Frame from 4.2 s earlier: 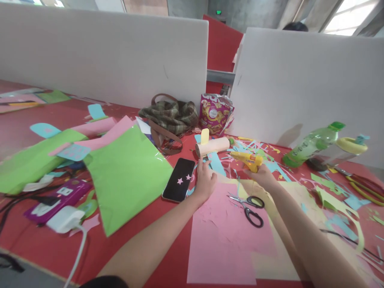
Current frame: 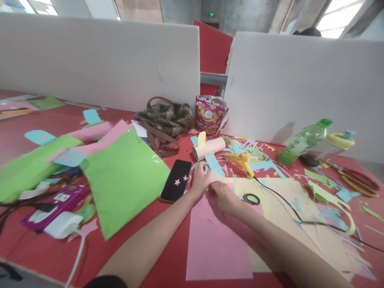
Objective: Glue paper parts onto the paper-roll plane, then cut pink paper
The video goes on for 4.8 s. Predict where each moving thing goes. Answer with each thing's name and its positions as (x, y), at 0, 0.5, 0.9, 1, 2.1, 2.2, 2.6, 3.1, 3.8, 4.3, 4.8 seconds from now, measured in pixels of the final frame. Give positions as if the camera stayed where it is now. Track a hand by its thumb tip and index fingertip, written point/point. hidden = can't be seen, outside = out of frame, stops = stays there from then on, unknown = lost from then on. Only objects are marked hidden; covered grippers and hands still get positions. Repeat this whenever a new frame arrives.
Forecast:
yellow hot glue gun: (242, 161) (242, 161) (242, 161) (242, 161) (242, 161) (242, 161) (242, 161) (242, 161) (242, 160) (273, 164) (286, 184)
paper-roll plane with blue and yellow wings: (210, 147) (210, 146) (201, 136) (198, 135) (217, 175) (217, 176) (219, 176) (220, 176) (195, 156) (215, 156) (248, 169)
left hand: (207, 172)/(209, 165) (202, 158)/(199, 145) (196, 150)/(190, 144) (191, 150)/(185, 144) (204, 196)/(195, 177) (205, 196)/(196, 177) (206, 198)/(196, 178) (206, 199)/(196, 180) (190, 179)/(178, 169) (203, 177)/(196, 159) (232, 177)/(233, 162)
right hand: (214, 194)/(211, 198) (240, 199)/(238, 203) (247, 201)/(246, 204) (250, 200)/(247, 202) (230, 194)/(235, 192) (229, 194)/(235, 194) (231, 193)/(237, 194) (230, 194)/(237, 189) (243, 169)/(248, 161) (271, 176)/(271, 172) unknown

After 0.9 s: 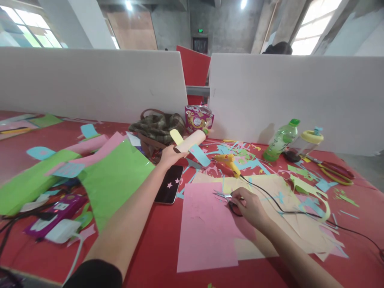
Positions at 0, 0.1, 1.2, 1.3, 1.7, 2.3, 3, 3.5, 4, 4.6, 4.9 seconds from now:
yellow hot glue gun: (228, 162) (228, 162) (228, 162) (228, 162) (228, 162) (228, 162) (228, 161) (256, 162) (267, 179) (287, 207) (279, 201)
paper-roll plane with blue and yellow wings: (191, 142) (187, 141) (206, 176) (206, 177) (208, 177) (209, 177) (185, 160) (203, 159) (236, 169) (241, 174) (241, 174)
left hand: (188, 154)/(182, 150) (182, 155)/(177, 150) (195, 196)/(186, 179) (196, 196)/(186, 179) (196, 198)/(187, 181) (196, 199)/(187, 182) (181, 181)/(170, 173) (192, 178)/(186, 163) (221, 177)/(222, 163) (224, 181)/(226, 161) (208, 189)/(210, 188)
right hand: (236, 198)/(234, 201) (238, 197)/(235, 199) (217, 192)/(221, 190) (216, 192)/(221, 191) (218, 192)/(223, 191) (218, 192)/(223, 187) (232, 169)/(236, 161) (257, 173)/(258, 170) unknown

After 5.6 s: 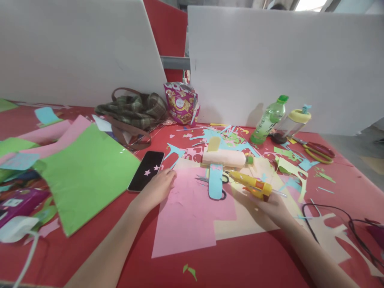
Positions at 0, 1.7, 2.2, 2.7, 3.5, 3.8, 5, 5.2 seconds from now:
yellow hot glue gun: (252, 184) (239, 182) (239, 183) (239, 182) (244, 181) (249, 178) stops
left hand: (172, 184)/(175, 185) (207, 169)/(207, 172) (207, 170)/(207, 172) (208, 170)/(206, 172) (207, 170)/(206, 172) (210, 170)/(209, 172) (207, 185)/(214, 176) (208, 185)/(215, 175)
right hand: (250, 194)/(246, 189) (237, 189)/(235, 187) (238, 190)/(235, 182) (237, 191)/(234, 183) (243, 188)/(248, 192) (246, 186)/(250, 189) stops

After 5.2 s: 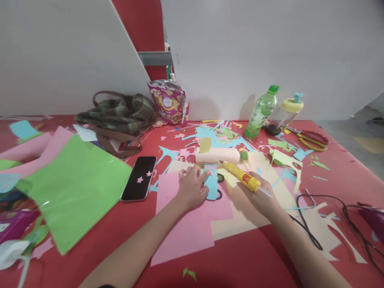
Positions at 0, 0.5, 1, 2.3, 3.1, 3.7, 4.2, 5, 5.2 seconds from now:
yellow hot glue gun: (242, 176) (243, 176) (242, 178) hidden (228, 186) (229, 187) (230, 191) stops
left hand: (203, 186)/(210, 175) (204, 187)/(210, 175) (196, 184)/(200, 174) (176, 198)/(176, 191) (166, 198)/(173, 197) (159, 198)/(164, 200) (164, 195)/(168, 198) (169, 195)/(172, 192) (171, 194)/(173, 193)

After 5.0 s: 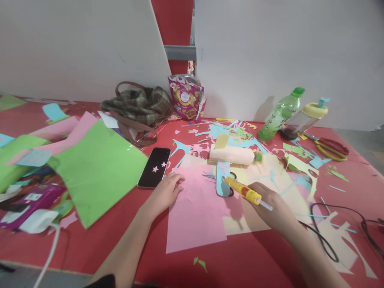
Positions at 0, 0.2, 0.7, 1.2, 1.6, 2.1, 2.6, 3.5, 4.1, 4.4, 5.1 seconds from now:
yellow hot glue gun: (244, 190) (244, 191) (246, 189) (248, 186) (249, 185) (248, 185) (249, 186) stops
left hand: (182, 187)/(185, 184) (184, 186)/(186, 185) (185, 186)/(184, 189) (214, 178)/(211, 183) (218, 177)/(216, 180) (214, 173)/(214, 174) (219, 179)/(216, 179) (216, 179)/(216, 180) (181, 190)/(184, 190) (175, 190)/(177, 193) (172, 193)/(174, 197)
right hand: (253, 197)/(248, 197) (253, 197)/(248, 198) (253, 195)/(248, 196) (254, 192)/(251, 192) stops

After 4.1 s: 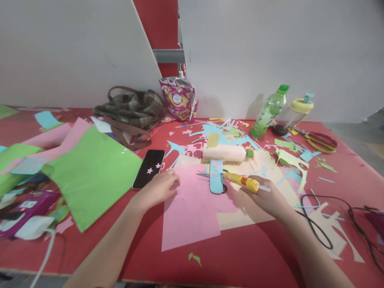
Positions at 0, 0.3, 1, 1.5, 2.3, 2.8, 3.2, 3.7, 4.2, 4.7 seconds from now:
left hand: (175, 190)/(178, 189) (169, 190)/(171, 193) (166, 193)/(168, 196) (167, 191)/(169, 194) (171, 191)/(169, 197) (208, 172)/(204, 175) (220, 176)/(218, 176) (211, 175)/(215, 172) (209, 186)/(217, 179) (174, 185)/(175, 183)

